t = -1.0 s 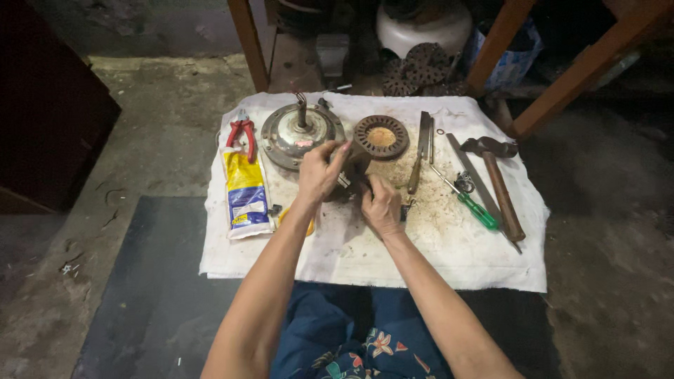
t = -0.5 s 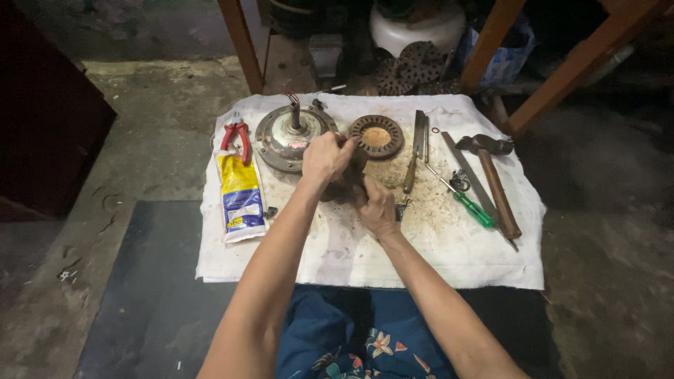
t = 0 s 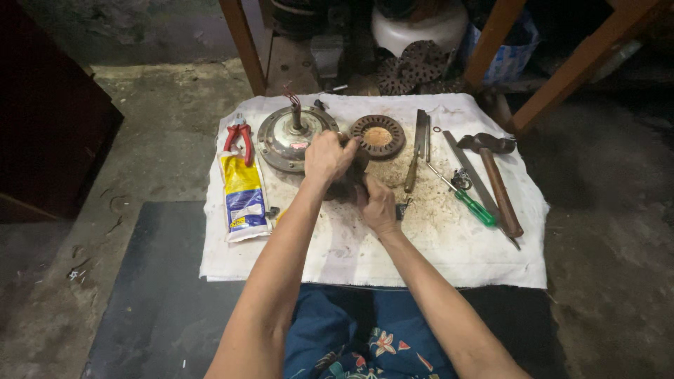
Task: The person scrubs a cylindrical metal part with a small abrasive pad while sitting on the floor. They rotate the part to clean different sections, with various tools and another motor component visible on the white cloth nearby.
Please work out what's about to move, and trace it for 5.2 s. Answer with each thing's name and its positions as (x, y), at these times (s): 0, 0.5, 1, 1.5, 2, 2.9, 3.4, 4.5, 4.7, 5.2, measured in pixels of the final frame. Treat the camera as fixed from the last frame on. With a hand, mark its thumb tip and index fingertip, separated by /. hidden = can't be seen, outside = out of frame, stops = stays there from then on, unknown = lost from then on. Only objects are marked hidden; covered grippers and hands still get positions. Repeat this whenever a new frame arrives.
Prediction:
small dark abrasive pad: (360, 191) (350, 183) (355, 180) (354, 182) (348, 184) (349, 183) (350, 182) (348, 181) (352, 184) (354, 186)
right hand: (359, 185)/(363, 183) (346, 184)/(353, 178) (352, 181)/(349, 171) (352, 183)/(346, 173) (343, 182)/(342, 176) (350, 188)/(343, 180) (348, 191)/(344, 182) (345, 188)/(344, 185) (352, 191)/(351, 196) (354, 193)/(354, 190)

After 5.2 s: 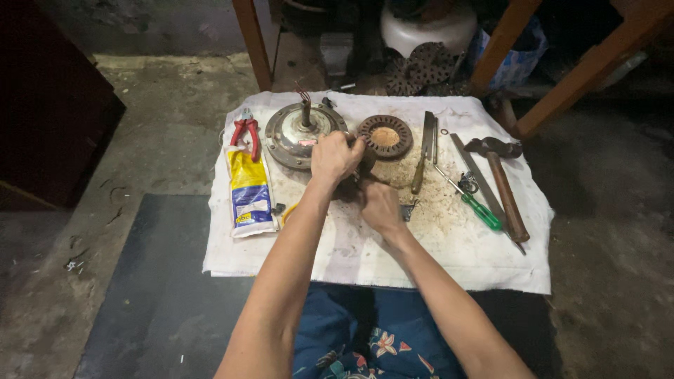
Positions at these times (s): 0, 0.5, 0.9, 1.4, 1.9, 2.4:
left hand: (363, 140)/(354, 139) (346, 134)/(339, 145) (372, 146)/(368, 145) (370, 137)/(354, 139) (373, 140)/(363, 137) (371, 139)/(359, 142)
right hand: (361, 194)/(362, 190) (374, 188)/(367, 188) (372, 195)/(370, 185) (366, 186)/(371, 178) (365, 187)/(370, 179) (362, 183)/(358, 172)

